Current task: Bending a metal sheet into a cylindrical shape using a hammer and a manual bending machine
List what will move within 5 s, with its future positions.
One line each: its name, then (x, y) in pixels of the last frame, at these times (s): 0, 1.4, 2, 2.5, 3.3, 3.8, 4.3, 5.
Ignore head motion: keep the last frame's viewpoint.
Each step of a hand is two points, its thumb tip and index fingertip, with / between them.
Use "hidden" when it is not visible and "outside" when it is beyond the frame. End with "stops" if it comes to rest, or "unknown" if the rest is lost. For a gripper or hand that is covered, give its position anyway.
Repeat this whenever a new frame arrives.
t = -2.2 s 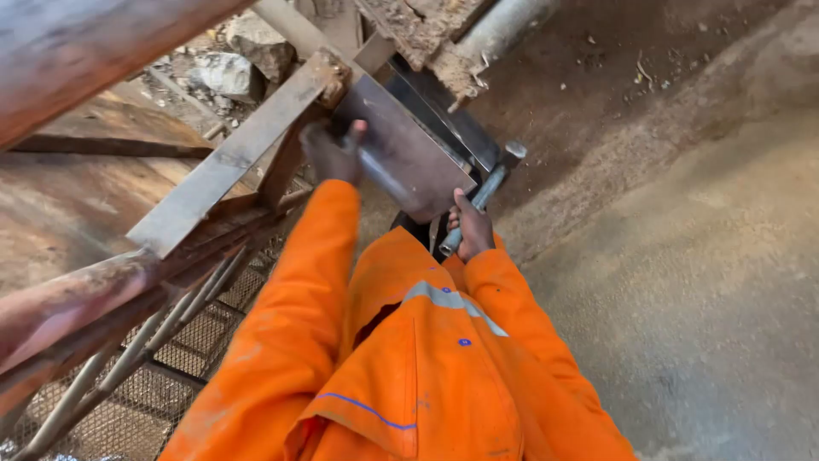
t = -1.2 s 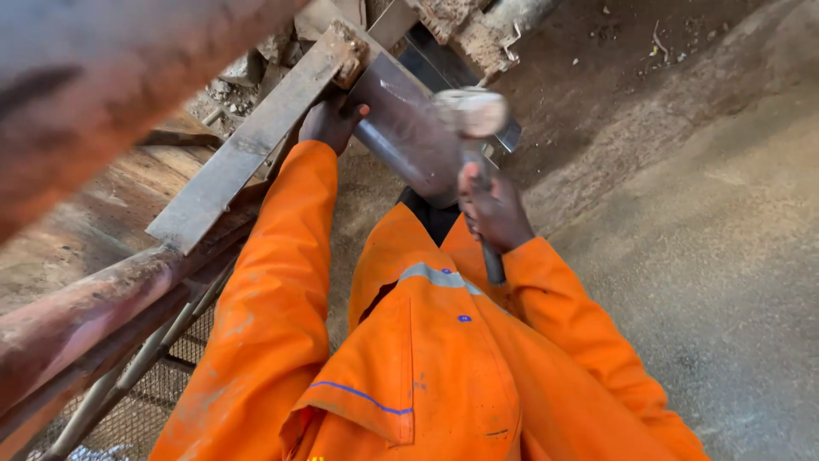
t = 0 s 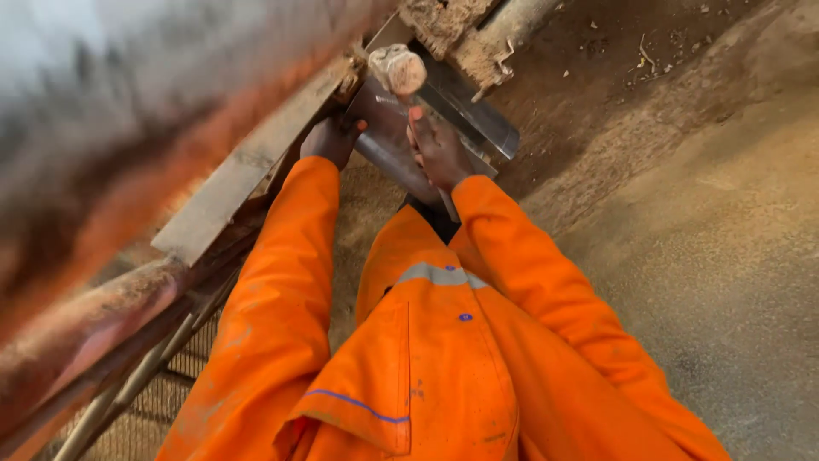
curved metal sheet: (399, 128) (416, 129) (414, 131) (419, 137) (423, 132) (431, 133) (427, 133) (417, 138)
metal-handled hammer: (415, 113) (473, 152) (448, 142) (498, 179) (511, 182) (543, 192) (525, 203) (507, 175)
left hand: (365, 116)/(346, 140) (369, 118)/(339, 131) (370, 117)/(341, 128) (369, 115)/(343, 124) (369, 113)/(342, 117) (371, 120)/(341, 125) (370, 118)/(340, 119) (364, 122)/(331, 132)
right hand: (415, 106)/(414, 148) (482, 145)/(474, 186) (454, 138)/(451, 174) (506, 171)/(498, 216) (524, 176)/(514, 219) (558, 179)/(529, 222) (534, 198)/(524, 237) (513, 165)/(509, 208)

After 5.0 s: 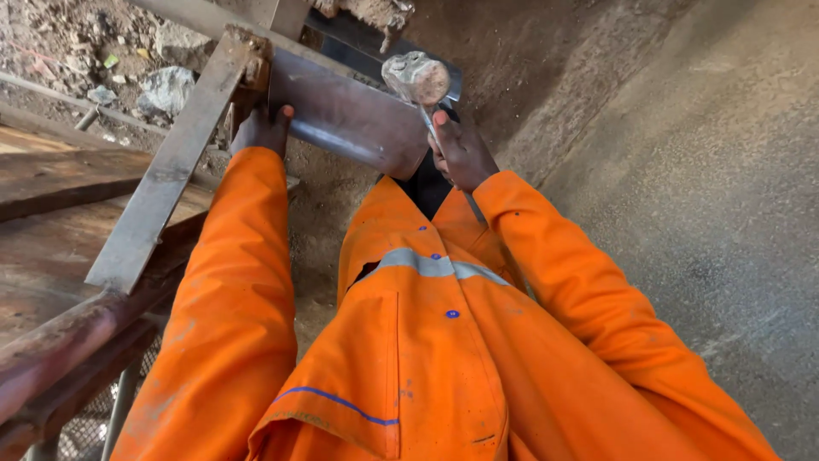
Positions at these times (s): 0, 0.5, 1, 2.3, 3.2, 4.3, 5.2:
curved metal sheet: (353, 105) (344, 106) (331, 102) (355, 89) (391, 154) (428, 200) (411, 169)
metal-handled hammer: (433, 122) (380, 107) (302, 59) (471, 139) (481, 169) (487, 116) (460, 67)
left hand: (289, 104)/(265, 123) (287, 96)/(266, 119) (288, 101)/(266, 89) (292, 105)/(270, 112) (333, 155)/(320, 180) (420, 261)/(420, 258) (424, 233)/(426, 235)
right hand: (434, 110)/(446, 157) (388, 111)/(409, 149) (302, 61)/(309, 60) (473, 123)/(479, 168) (462, 164)/(467, 178) (467, 134)/(486, 136) (447, 80)/(460, 91)

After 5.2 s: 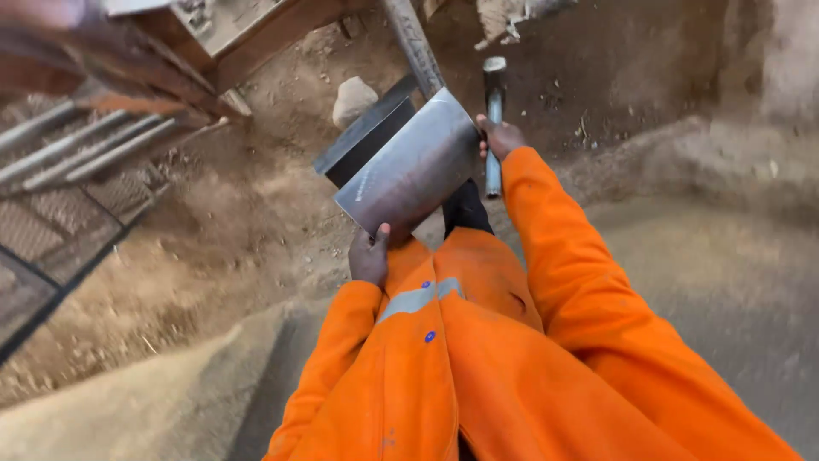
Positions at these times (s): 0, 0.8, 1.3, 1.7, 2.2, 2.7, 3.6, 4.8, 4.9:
curved metal sheet: (407, 164) (381, 150) (378, 151) (382, 146) (363, 116) (372, 115) (394, 142) (460, 127) (459, 117)
metal-handled hammer: (494, 118) (483, 152) (476, 139) (473, 134) (495, 159) (500, 150) (508, 187) (558, 106) (548, 91)
left hand: (384, 223)/(379, 228) (346, 199)/(334, 209) (349, 200)/(340, 211) (343, 185)/(328, 194) (304, 127)/(280, 127) (308, 125)/(293, 132) (317, 124)/(323, 151) (481, 163)/(491, 172) (493, 154)/(498, 172)
right hand: (479, 119)/(481, 135) (465, 159)/(472, 175) (458, 154)/(466, 161) (458, 150)/(465, 160) (477, 169)/(485, 182) (482, 161)/(490, 176) (491, 192)/(497, 203) (541, 139)/(558, 128) (537, 126)/(556, 114)

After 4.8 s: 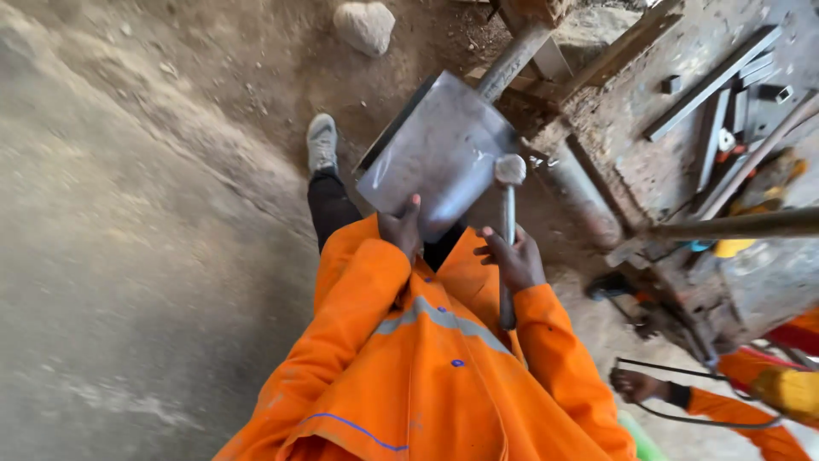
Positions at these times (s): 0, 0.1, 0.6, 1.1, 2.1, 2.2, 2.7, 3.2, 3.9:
curved metal sheet: (435, 154) (439, 148) (453, 140) (454, 139) stops
metal-handled hammer: (508, 224) (516, 211) (540, 115) (530, 66) (529, 70) (529, 80) (513, 71) (540, 64) (529, 63)
left hand: (418, 190)/(407, 202) (426, 195)/(406, 207) (450, 193)/(418, 203) (456, 193)/(423, 206) (463, 194)/(430, 212) (463, 196)/(427, 212) (464, 192)/(430, 210) (464, 190)/(426, 209) (458, 191)/(422, 207)
right hand: (482, 227)/(487, 233) (490, 219)/(498, 226) (518, 146)/(533, 156) (516, 93)/(535, 106) (532, 72)/(534, 105) (528, 84)/(535, 113) (517, 79)/(523, 115) (553, 67)/(551, 103) (532, 66)/(535, 101)

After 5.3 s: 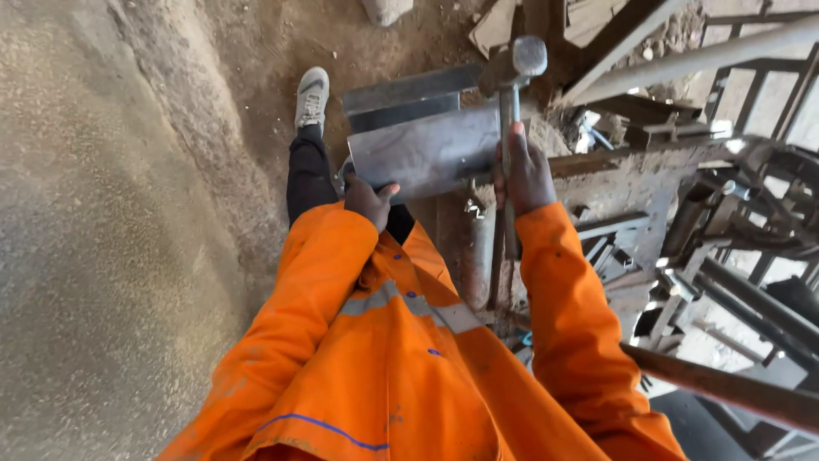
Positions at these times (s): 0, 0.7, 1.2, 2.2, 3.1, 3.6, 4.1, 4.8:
curved metal sheet: (420, 141) (421, 128) (424, 127) (413, 132) (366, 92) (351, 176) (377, 255) (419, 267)
metal-handled hammer: (512, 118) (538, 123) (519, 132) (493, 109) (534, 259) (557, 276) stops
left hand: (392, 180)/(350, 175) (395, 167)/(351, 157) (391, 161)/(348, 152) (396, 171)/(358, 163) (355, 123)/(338, 128) (232, 193)/(229, 207) (359, 218)/(349, 218) (459, 230)/(443, 212)
right hand: (515, 124)/(495, 157) (540, 133)/(523, 162) (527, 137)/(502, 166) (484, 121)/(474, 156) (518, 263)/(507, 278) (546, 237)/(565, 231) (434, 283)/(434, 273) (454, 292)/(442, 293)

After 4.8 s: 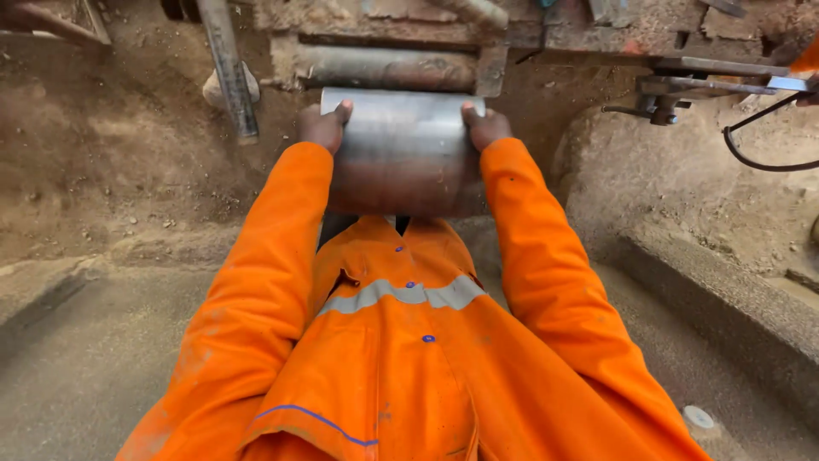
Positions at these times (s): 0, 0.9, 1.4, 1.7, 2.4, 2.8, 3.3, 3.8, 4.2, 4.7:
curved metal sheet: (402, 151) (390, 127) (408, 129) (402, 123) (396, 119) (398, 119) (395, 114) (398, 121) (402, 131) (400, 121)
left hand: (344, 106)/(332, 117) (315, 59)/(288, 78) (330, 85)/(313, 85) (342, 88)/(319, 95) (338, 80)/(325, 115) (321, 100)/(318, 113) (344, 102)/(320, 114) (344, 90)/(330, 121) (339, 114)/(327, 125) (344, 99)/(338, 124)
right hand: (464, 107)/(473, 117) (445, 67)/(468, 88) (474, 98)/(479, 126) (475, 100)/(478, 129) (465, 89)/(459, 116) (463, 94)/(458, 122) (468, 92)/(463, 124) (463, 100)/(459, 133) stops

